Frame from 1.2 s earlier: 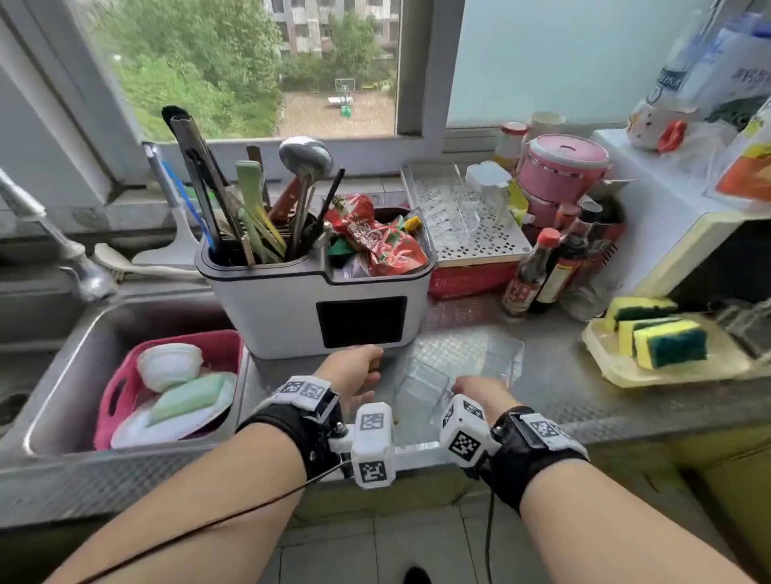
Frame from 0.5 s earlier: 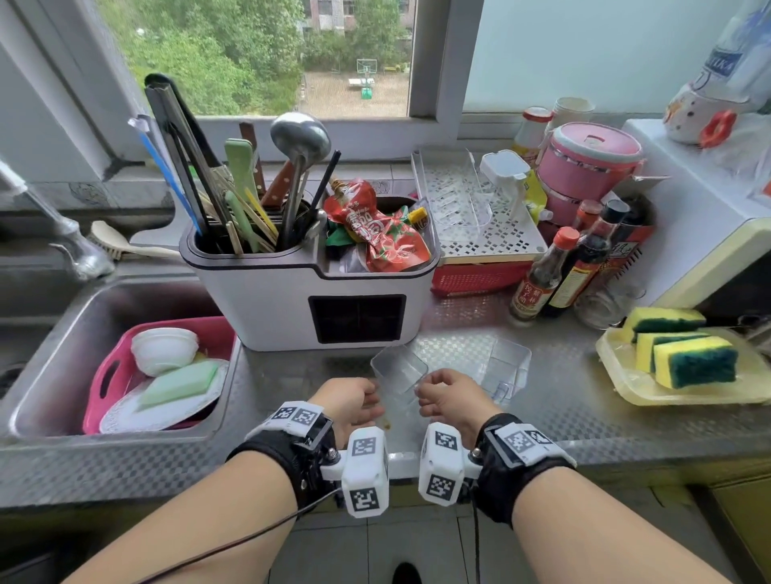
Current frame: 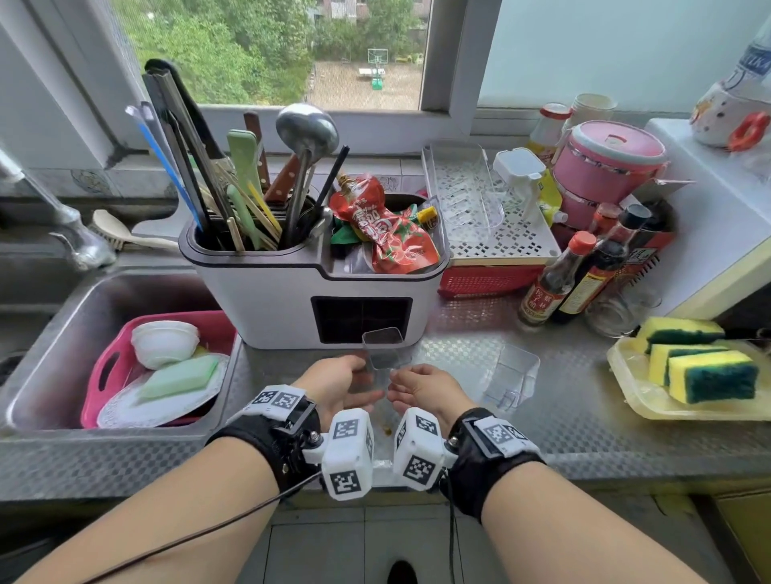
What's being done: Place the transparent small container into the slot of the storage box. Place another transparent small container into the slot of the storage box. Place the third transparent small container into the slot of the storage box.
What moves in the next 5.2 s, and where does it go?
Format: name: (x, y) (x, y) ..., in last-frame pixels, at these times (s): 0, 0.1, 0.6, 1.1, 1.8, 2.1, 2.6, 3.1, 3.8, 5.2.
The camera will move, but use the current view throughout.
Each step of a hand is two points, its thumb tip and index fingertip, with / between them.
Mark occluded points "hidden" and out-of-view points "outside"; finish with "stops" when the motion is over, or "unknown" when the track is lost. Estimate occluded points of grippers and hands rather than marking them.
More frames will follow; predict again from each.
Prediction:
small transparent container: (383, 353) (382, 351) (384, 339) (380, 331) stops
small transparent container: (511, 379) (511, 379) (511, 379) (511, 379) (511, 379) (516, 377) (496, 372) (402, 340) (386, 320) (382, 309)
left hand: (361, 360)/(373, 364) (360, 356)/(375, 361) (363, 343)/(374, 345) (362, 332)/(370, 331) (412, 353)/(418, 359) (438, 367)/(444, 371) (431, 368)/(437, 370) (388, 362)/(391, 374) (368, 337)/(377, 340) (242, 374)/(255, 381)
right hand: (390, 373)/(399, 374) (388, 369)/(396, 370) (385, 350)/(397, 352) (388, 336)/(383, 339) (450, 379)/(438, 393) (499, 394)/(526, 418) (500, 386)/(504, 385) (402, 364)/(417, 365) (378, 337)/(389, 337) (287, 434)/(283, 437)

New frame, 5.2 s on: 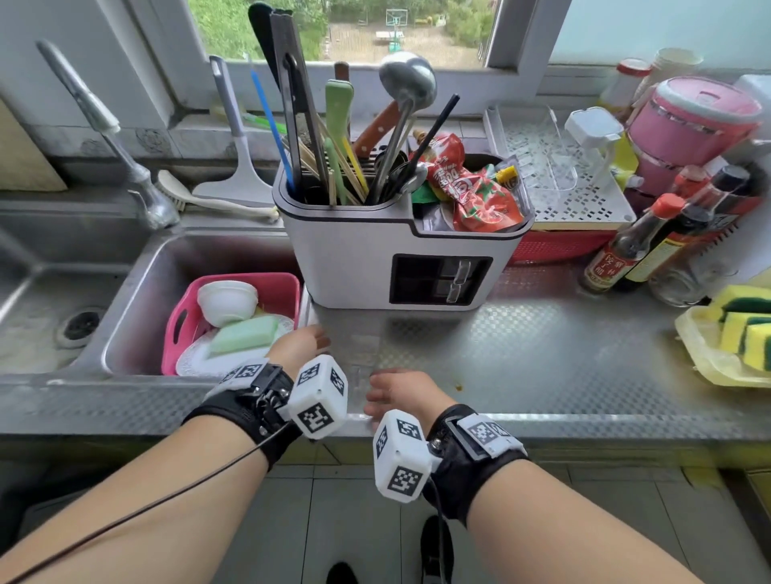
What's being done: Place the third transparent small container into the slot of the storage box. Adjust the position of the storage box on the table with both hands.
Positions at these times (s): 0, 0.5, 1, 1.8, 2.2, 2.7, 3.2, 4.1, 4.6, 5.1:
small transparent container: (451, 290) (451, 290) (451, 290) hidden hidden hidden hidden (452, 290) (448, 274) (444, 248)
small transparent container: (457, 269) (457, 269) (457, 269) (457, 269) (457, 269) (457, 269) (457, 269) (458, 270) (454, 254) (447, 227)
small transparent container: hidden (365, 349) (420, 304) (421, 282) (422, 279) (416, 271) (417, 265) (419, 268) (416, 251) (412, 222)
white storage box with utensils: (400, 250) (400, 250) (400, 250) (400, 250) (400, 250) (400, 250) (400, 250) (401, 248) (398, 231) (396, 205)
left hand: (324, 329)/(334, 336) (347, 344)/(357, 353) (385, 308)/(404, 311) (395, 280)/(410, 287) (396, 283)/(409, 289) (390, 269)/(405, 270) (389, 258)/(405, 261) (305, 206)/(292, 212) (309, 193)/(303, 197) (315, 171)/(321, 174)
right hand: (371, 385)/(370, 386) (359, 372)/(367, 372) (407, 324)/(419, 326) (412, 295)/(422, 296) (413, 297)/(424, 301) (413, 283)/(420, 284) (411, 279)/(411, 274) (508, 221)/(515, 229) (498, 209)/(503, 215) (485, 185)/(485, 193)

